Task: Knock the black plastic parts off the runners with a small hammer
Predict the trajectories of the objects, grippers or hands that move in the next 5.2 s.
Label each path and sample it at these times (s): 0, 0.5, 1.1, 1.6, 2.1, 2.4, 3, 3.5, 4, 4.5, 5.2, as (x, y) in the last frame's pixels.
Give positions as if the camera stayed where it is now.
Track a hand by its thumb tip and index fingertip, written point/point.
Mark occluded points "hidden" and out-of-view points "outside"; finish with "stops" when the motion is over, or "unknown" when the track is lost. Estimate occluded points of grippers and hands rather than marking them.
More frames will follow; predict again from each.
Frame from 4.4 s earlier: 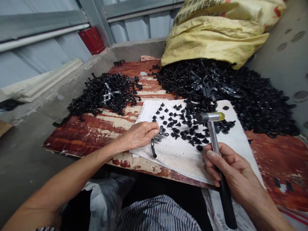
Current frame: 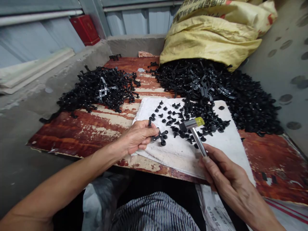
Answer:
small hammer with yellow tip: (203, 152) (209, 156) (210, 156) (208, 156) (188, 143) (187, 144) (214, 153) (218, 157) (220, 155) stops
black plastic branched runner: (156, 134) (157, 136) (157, 136) (158, 135) (157, 134) (157, 134) (165, 143) (159, 141) (161, 142) (158, 136) (161, 139)
left hand: (159, 130)/(155, 129) (158, 132)/(156, 132) (158, 133)/(156, 132) (160, 132)/(156, 131) (161, 131)/(156, 129) (159, 131)/(155, 131) (176, 143)/(175, 139) (168, 142)/(168, 131) (171, 142)/(171, 136) (167, 130)/(164, 133) (167, 133)/(158, 140)
right hand: (202, 157)/(194, 147) (208, 157)/(200, 147) (208, 156)/(201, 147) (207, 159)/(199, 145) (204, 165)/(192, 139) (205, 164)/(192, 139) (212, 155)/(207, 137) (217, 152)/(210, 137) (218, 153)/(213, 138) stops

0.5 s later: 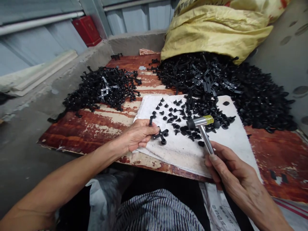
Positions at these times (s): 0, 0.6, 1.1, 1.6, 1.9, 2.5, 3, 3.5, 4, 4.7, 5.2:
small hammer with yellow tip: (211, 153) (212, 153) (210, 153) (187, 140) (187, 140) (216, 150) (220, 154) (222, 152) stops
black plastic branched runner: (157, 133) (158, 133) (158, 133) (158, 132) (157, 131) (165, 141) (159, 138) (161, 139) (158, 133) (161, 137) (161, 137)
left hand: (159, 129)/(156, 129) (159, 130)/(156, 130) (160, 129)/(156, 128) (161, 128)/(157, 127) (160, 129)/(156, 128) (175, 140)/(175, 136) (169, 139)/(169, 128) (171, 139)/(171, 134) (167, 127)/(164, 130) (167, 130)/(158, 137) (166, 130)/(157, 138)
right hand: (209, 154)/(202, 144) (210, 153)/(203, 144) (208, 156)/(200, 142) (204, 162)/(191, 135) (205, 161)/(191, 136) (214, 152)/(209, 134) (218, 149)/(212, 134) (220, 150)/(215, 134) (221, 150)/(216, 135) stops

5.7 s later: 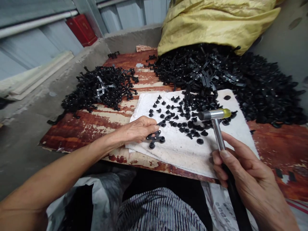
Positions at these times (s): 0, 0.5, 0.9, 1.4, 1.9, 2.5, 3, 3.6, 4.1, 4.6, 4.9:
small hammer with yellow tip: (222, 150) (223, 150) (223, 150) (221, 150) (182, 130) (186, 135) (211, 144) (210, 146) (223, 147) stops
black plastic branched runner: (155, 135) (154, 133) (154, 133) (153, 133) (152, 134) (153, 135) (175, 143) (163, 140) (162, 132) stops
left hand: (159, 128)/(152, 134) (160, 126)/(151, 132) (159, 127)/(150, 131) (158, 127)/(149, 131) (159, 130)/(149, 131) (160, 130)/(150, 134) (161, 128)/(158, 138) (170, 134)/(165, 140) (176, 128)/(166, 132) stops
right hand: (220, 150)/(217, 131) (219, 148)/(217, 131) (221, 150)/(218, 132) (217, 151)/(213, 131) (197, 150)/(181, 124) (192, 146)/(179, 127) (192, 142)/(195, 145) (199, 144)/(196, 146) (212, 142)/(208, 144) stops

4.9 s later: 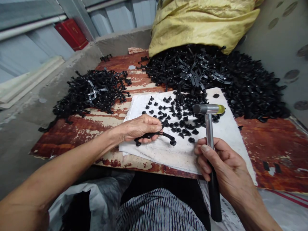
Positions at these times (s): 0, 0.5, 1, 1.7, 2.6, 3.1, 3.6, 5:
small hammer with yellow tip: (210, 145) (208, 145) (200, 134) (185, 127) (241, 140) (239, 133) (276, 149) (285, 148)
left hand: (167, 129)/(157, 135) (162, 129)/(154, 136) (163, 131)/(155, 135) (165, 129)/(153, 137) (85, 49)/(84, 55) (181, 83)/(178, 78) unknown
right hand: (200, 142)/(197, 143) (200, 143)/(194, 142) (201, 144)/(191, 119) (195, 146)/(183, 125) (233, 133)/(232, 131) (247, 129)/(221, 127) (272, 131)/(245, 134) outside/(243, 135)

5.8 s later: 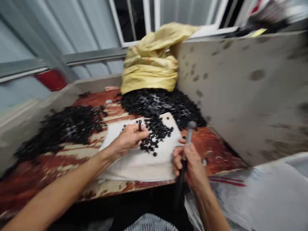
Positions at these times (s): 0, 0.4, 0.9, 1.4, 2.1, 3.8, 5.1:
small hammer with yellow tip: (186, 154) (180, 151) (177, 151) (176, 151) (177, 150) hidden (177, 157)
black plastic branched runner: (141, 133) (117, 147) (120, 151) (124, 140) (107, 145) (108, 146) (109, 143)
left hand: (153, 135)/(146, 136) (124, 144)/(118, 145) (124, 149)/(120, 150) (127, 138)/(124, 138) (111, 142)/(108, 143) stops
right hand: (182, 144)/(179, 143) (177, 144)/(175, 143) (172, 144)/(172, 143) stops

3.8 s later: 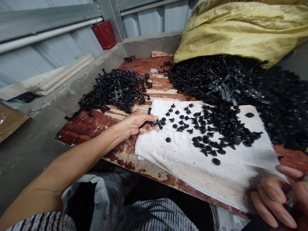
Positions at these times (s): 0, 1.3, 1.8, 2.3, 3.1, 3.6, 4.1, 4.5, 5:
small hammer with yellow tip: hidden (286, 195) (256, 199) (225, 204) (185, 134) (189, 136) (200, 134) (178, 133) (210, 142)

